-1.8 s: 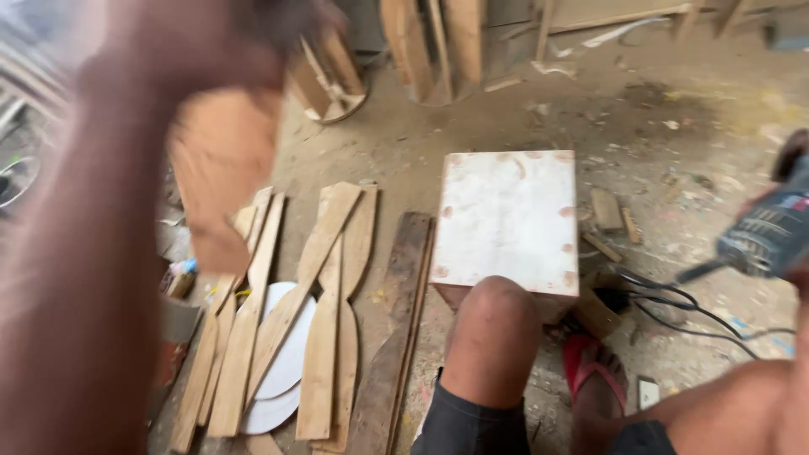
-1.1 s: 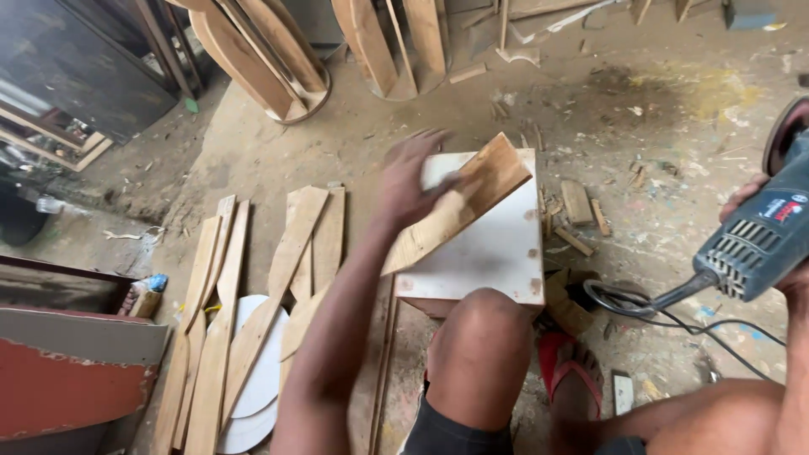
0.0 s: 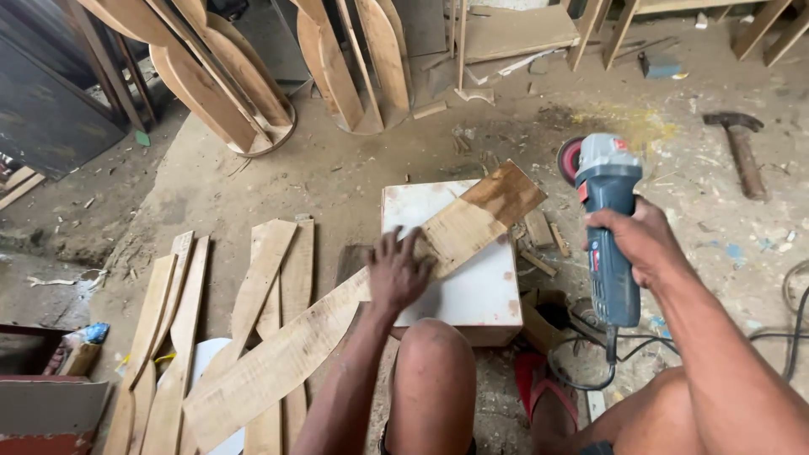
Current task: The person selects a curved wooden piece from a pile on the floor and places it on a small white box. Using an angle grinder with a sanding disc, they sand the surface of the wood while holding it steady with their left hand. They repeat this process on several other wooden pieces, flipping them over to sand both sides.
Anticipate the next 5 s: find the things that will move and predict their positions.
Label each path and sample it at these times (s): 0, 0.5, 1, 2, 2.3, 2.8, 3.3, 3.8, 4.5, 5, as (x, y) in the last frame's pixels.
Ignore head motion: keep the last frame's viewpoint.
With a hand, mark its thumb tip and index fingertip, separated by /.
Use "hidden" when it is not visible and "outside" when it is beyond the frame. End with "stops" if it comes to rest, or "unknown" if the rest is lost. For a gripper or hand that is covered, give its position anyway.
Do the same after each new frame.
blue angle grinder: (609, 227) (539, 240) (538, 220) (531, 221) (533, 223) (571, 205) (577, 216) (535, 236) (546, 223) (484, 256)
left hand: (431, 255)/(409, 226) (455, 256)/(438, 240) (454, 252)/(436, 238) (453, 254)/(435, 240) (455, 255)/(436, 240) (457, 256)/(438, 240) (455, 254)/(438, 240) (456, 255)/(436, 241) (457, 255)/(434, 244) (459, 265)/(405, 219)
right hand: (592, 218)/(598, 205) (514, 242)/(533, 229) (515, 216)/(536, 206) (502, 221)/(526, 207) (505, 220)/(528, 207) (543, 199)/(563, 195) (557, 212)/(577, 201) (496, 240)/(528, 224) (523, 222)/(541, 205) (448, 256)/(477, 240)

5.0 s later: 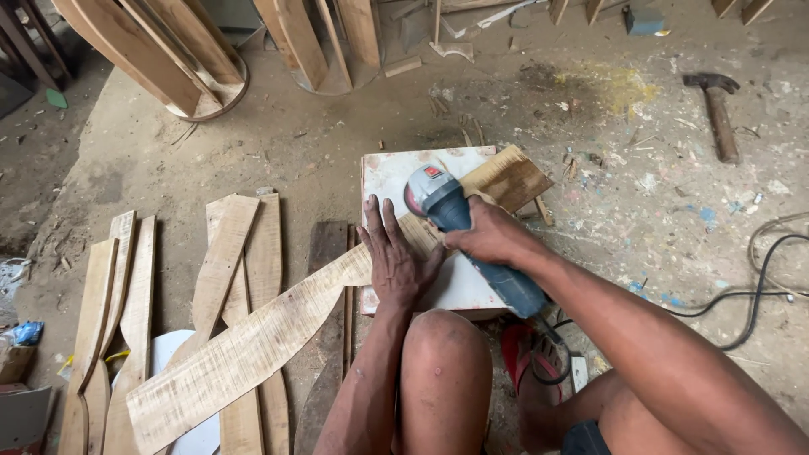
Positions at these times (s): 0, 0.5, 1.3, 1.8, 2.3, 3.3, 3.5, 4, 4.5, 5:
blue angle grinder: (474, 238) (554, 194) (573, 199) (590, 189) (568, 197) (555, 196) (563, 203) (561, 209) (566, 193) (555, 203)
left hand: (445, 247)/(385, 201) (449, 243)/(402, 207) (448, 241)/(408, 210) stops
right hand: (438, 241)/(465, 220) (519, 192)/(543, 179) (545, 193)/(576, 180) (572, 185)/(582, 170) (535, 197)/(556, 181) (516, 199)/(544, 180) (524, 203)/(557, 184) (519, 211)/(551, 193) (533, 191)/(559, 178) (517, 205)/(547, 187)

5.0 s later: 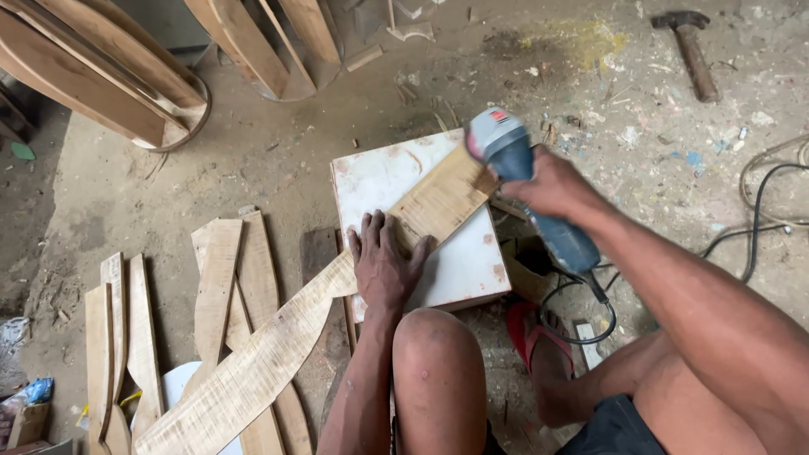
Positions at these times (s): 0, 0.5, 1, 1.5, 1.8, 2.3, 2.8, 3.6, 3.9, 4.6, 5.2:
blue angle grinder: (531, 190) (552, 183) (547, 213) (540, 238) (562, 218) (562, 232) (577, 199) (563, 206) (577, 192) (572, 207) (550, 206)
right hand: (492, 197)/(521, 175) (521, 197)/(543, 171) (497, 219)/(532, 193) (501, 242)/(535, 213) (517, 222)/(554, 196) (518, 233)/(552, 211) (537, 202)/(574, 182) (526, 206)/(557, 188) (546, 188)/(575, 175) (548, 200)/(568, 186) (518, 207)/(547, 185)

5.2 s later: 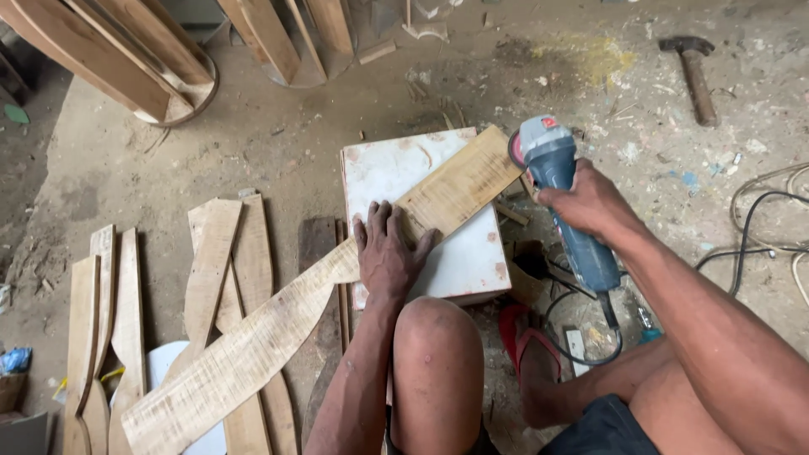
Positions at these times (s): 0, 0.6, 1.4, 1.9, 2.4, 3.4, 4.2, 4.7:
curved wooden plank: (331, 270) (330, 272) (346, 267) (346, 270) (386, 269) (385, 264) (384, 268) (384, 271)
blue angle grinder: (566, 202) (578, 205) (617, 190) (701, 177) (636, 197) (463, 267) (556, 214) (540, 216)
left hand: (436, 232)/(399, 208) (436, 232)/(399, 209) (440, 255)/(403, 210) (404, 225)/(384, 214) (438, 222)/(423, 203) (421, 270)/(391, 277) (426, 270)/(397, 278) (425, 271)/(395, 272)
right hand: (535, 202)/(563, 182) (543, 203)/(575, 186) (601, 179)/(601, 180) (718, 153)/(683, 150) (619, 197)/(616, 180) (441, 280)/(460, 251) (516, 212)/(537, 191) (509, 216)/(534, 193)

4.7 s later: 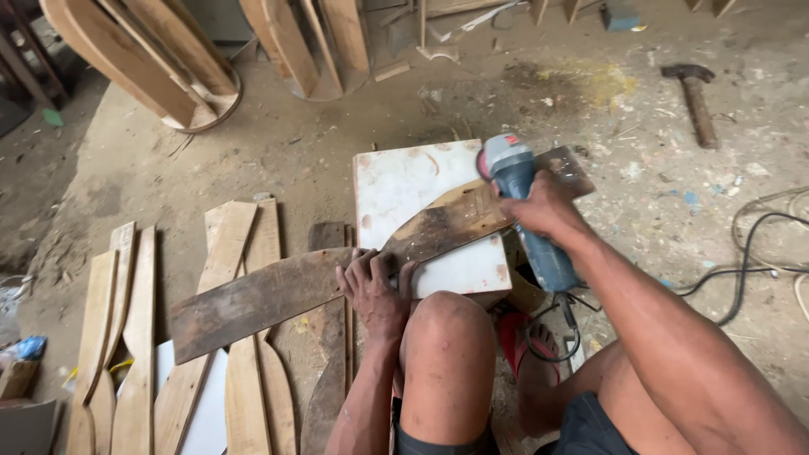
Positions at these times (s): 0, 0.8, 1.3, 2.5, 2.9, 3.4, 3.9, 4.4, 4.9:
blue angle grinder: (528, 212) (601, 190) (607, 203) (585, 172) (586, 172) (581, 167) (488, 221) (562, 176) (611, 173)
left hand: (418, 260)/(390, 261) (415, 259)/(397, 249) (415, 258)/(396, 250) (413, 256)/(395, 246) (414, 255)/(395, 245) (416, 258)/(397, 247) stops
right hand: (498, 211)/(523, 192) (574, 186)/(601, 178) (569, 198)/(603, 185) (556, 173)/(581, 160) (565, 171)/(584, 160) (555, 165)/(574, 156) (456, 229)/(486, 208) (528, 179)/(555, 164) (592, 169)/(601, 161)

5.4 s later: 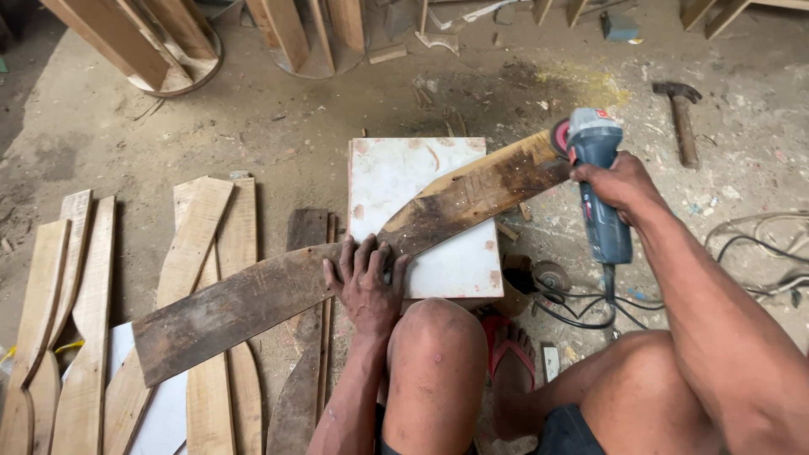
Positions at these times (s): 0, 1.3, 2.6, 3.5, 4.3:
blue angle grinder: (600, 185) (615, 229) (520, 264) (578, 247) (582, 229)
right hand: (577, 178)/(594, 177) (585, 225)/(608, 213) (488, 268)/(515, 244) (545, 243)/(576, 228) (545, 226)/(573, 212)

